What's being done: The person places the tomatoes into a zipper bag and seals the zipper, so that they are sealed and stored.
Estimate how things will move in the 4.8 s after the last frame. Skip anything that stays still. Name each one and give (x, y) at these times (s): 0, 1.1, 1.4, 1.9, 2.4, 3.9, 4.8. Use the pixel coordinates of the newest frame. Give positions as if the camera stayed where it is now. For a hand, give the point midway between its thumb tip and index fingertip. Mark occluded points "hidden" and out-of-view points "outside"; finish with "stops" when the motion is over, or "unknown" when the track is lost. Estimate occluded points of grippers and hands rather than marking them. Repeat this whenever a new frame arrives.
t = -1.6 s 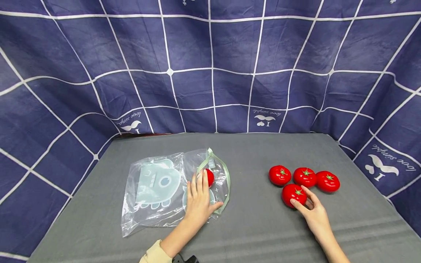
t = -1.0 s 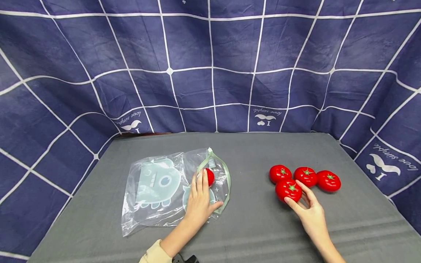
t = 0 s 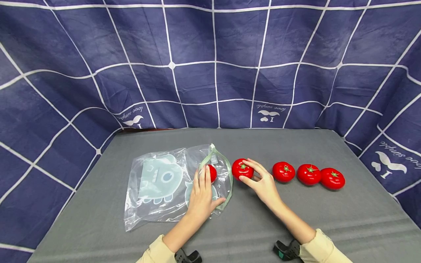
red tomato: (243, 169) (221, 167) (219, 168) (216, 168) stops
right hand: (240, 171) (217, 169) (214, 170) (210, 169) (211, 170) (275, 157) (334, 168)

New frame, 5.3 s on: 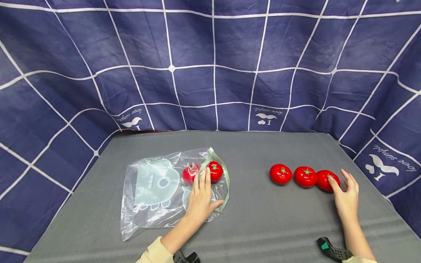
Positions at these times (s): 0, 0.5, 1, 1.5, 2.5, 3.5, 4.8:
red tomato: (328, 181) (328, 180) (330, 181) (337, 177) (309, 172) (258, 167) (234, 169)
right hand: (340, 176) (333, 177) (336, 178) (345, 175) (313, 171) (257, 166) (232, 166)

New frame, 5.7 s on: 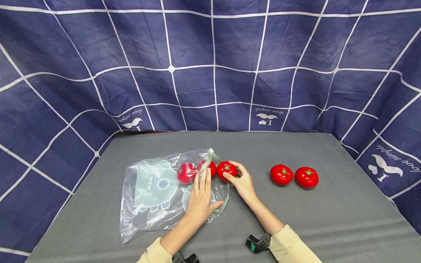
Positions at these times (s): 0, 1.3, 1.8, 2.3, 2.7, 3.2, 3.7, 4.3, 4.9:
red tomato: (227, 171) (215, 172) (211, 174) stops
right hand: (224, 169) (210, 171) (225, 168) (258, 166) (289, 170) (320, 176) (315, 178) (311, 179) (315, 179)

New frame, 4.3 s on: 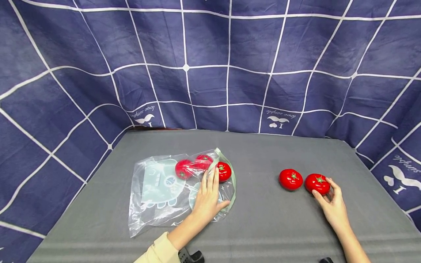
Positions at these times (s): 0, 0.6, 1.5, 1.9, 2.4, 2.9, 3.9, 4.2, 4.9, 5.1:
red tomato: (317, 184) (322, 184) (306, 175) (285, 175) (265, 168) (243, 168) (231, 173) (229, 172) (226, 171) (224, 171)
right hand: (322, 186) (326, 185) (309, 180) (286, 179) (264, 171) (241, 171) (228, 175) (227, 174) (222, 174) (220, 174)

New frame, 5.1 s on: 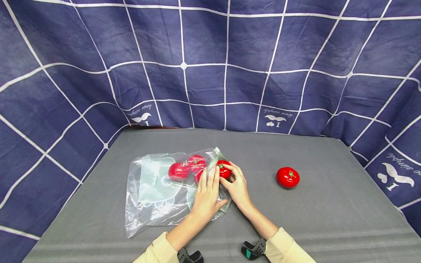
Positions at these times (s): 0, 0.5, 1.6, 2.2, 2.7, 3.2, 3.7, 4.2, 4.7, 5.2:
red tomato: (223, 169) (221, 168) (208, 172) (213, 175) stops
red tomato: (288, 178) (288, 178) (288, 178) (288, 178) (288, 178) (288, 178) (288, 177) (281, 175) (262, 164) (235, 165)
right hand: (218, 173) (217, 172) (223, 168) (230, 163) (255, 163) (285, 172) (285, 178) (277, 176) (257, 164) (230, 166)

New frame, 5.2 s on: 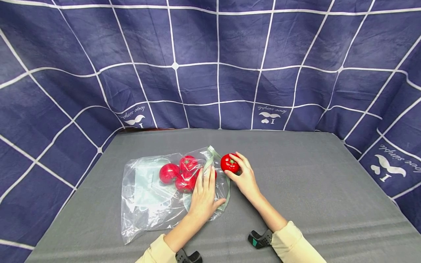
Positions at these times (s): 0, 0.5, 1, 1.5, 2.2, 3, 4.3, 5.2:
red tomato: (230, 164) (225, 166) (222, 168) (218, 168) (203, 162) stops
left hand: (217, 187) (217, 187) (217, 187) (218, 187) (217, 187) (218, 187) (215, 180) (224, 168)
right hand: (225, 165) (221, 166) (229, 161) (230, 160) (229, 160) (266, 142) (214, 199) (211, 208)

